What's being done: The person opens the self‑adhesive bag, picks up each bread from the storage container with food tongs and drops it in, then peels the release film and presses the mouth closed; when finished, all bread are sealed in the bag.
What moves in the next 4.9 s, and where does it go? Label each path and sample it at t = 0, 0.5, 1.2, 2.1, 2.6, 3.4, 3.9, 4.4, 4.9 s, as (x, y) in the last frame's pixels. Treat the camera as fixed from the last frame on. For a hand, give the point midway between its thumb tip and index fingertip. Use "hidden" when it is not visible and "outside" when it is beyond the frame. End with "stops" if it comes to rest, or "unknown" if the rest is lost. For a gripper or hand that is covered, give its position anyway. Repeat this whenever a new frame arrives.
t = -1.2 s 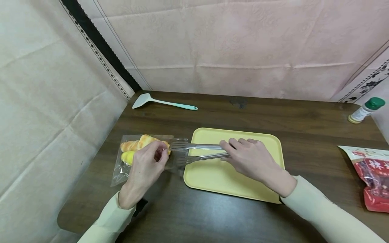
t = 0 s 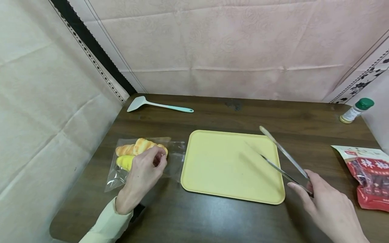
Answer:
metal food tongs: (287, 166) (307, 154) (307, 155) (306, 159) stops
right hand: (295, 180) (313, 167) (316, 164) (310, 176) (309, 175) (252, 167) (207, 180) (174, 185) (161, 183)

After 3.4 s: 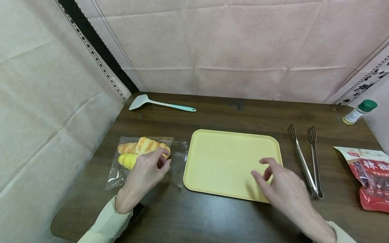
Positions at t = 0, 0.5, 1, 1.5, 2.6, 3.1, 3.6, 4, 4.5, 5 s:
clear plastic bag of bread: (141, 159) (141, 160) (140, 160) (140, 160) (148, 161) stops
left hand: (167, 159) (167, 160) (167, 159) (166, 159) (158, 137) (172, 135) (179, 145) (179, 147) (180, 141) (177, 147)
right hand: (255, 167) (210, 180) (177, 184) (164, 182) stops

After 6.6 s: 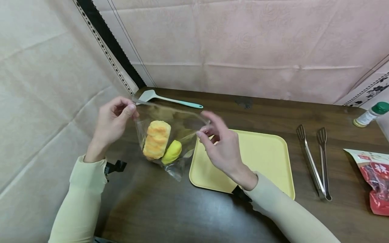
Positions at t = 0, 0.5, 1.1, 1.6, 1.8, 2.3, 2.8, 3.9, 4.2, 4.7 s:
clear plastic bag of bread: (165, 138) (171, 138) (174, 139) (175, 137) (175, 137) (176, 138) (175, 139) (177, 142) (175, 142) (173, 143)
left hand: (135, 108) (136, 109) (137, 111) (143, 112) (142, 112) (151, 111) (156, 113) (166, 115) stops
right hand: (198, 125) (200, 124) (205, 124) (206, 122) (207, 121) (216, 112) (193, 116) (170, 111) (174, 112) (172, 113)

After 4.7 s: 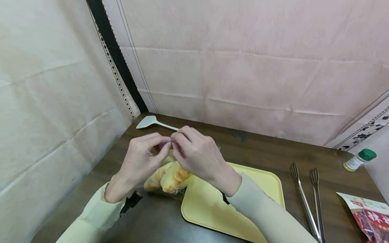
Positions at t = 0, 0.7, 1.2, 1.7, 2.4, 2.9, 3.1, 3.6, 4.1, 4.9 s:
thin clear release film strip: hidden hidden hidden (177, 139) (199, 138) (215, 141) (222, 143) (235, 146) (241, 146) (243, 152)
left hand: (168, 144) (171, 143) (171, 142) (171, 141) (162, 135) (159, 132) (159, 131) (156, 132) (151, 131) (145, 131)
right hand: (173, 141) (177, 140) (180, 136) (182, 140) (213, 138) (237, 142) (244, 144) (262, 148) (269, 149) (273, 156)

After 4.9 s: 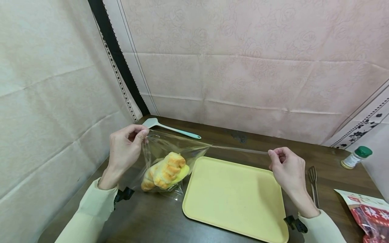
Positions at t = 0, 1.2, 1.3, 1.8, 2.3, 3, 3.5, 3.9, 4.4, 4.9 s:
thin clear release film strip: (241, 150) (239, 180) (239, 180) (229, 179) stops
left hand: (147, 130) (146, 131) (146, 131) (146, 131) (148, 132) (149, 134) (145, 134) (145, 133) (143, 135) (142, 142)
right hand: (269, 153) (262, 174) (263, 173) (236, 153) (192, 140) (192, 145) (194, 145) (196, 145) (197, 144) (199, 149)

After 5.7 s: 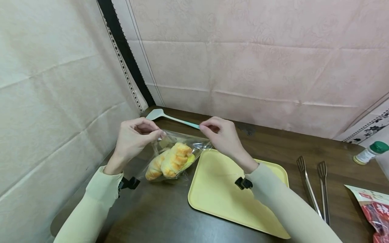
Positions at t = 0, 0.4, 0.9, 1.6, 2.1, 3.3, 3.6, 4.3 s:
clear plastic bag of bread: (173, 158) (172, 159) (172, 159) (172, 158) (171, 158) (165, 167) (164, 166) (164, 164)
right hand: (198, 128) (170, 138) (171, 141) (192, 147) (198, 147) (194, 154) (191, 146) (189, 142)

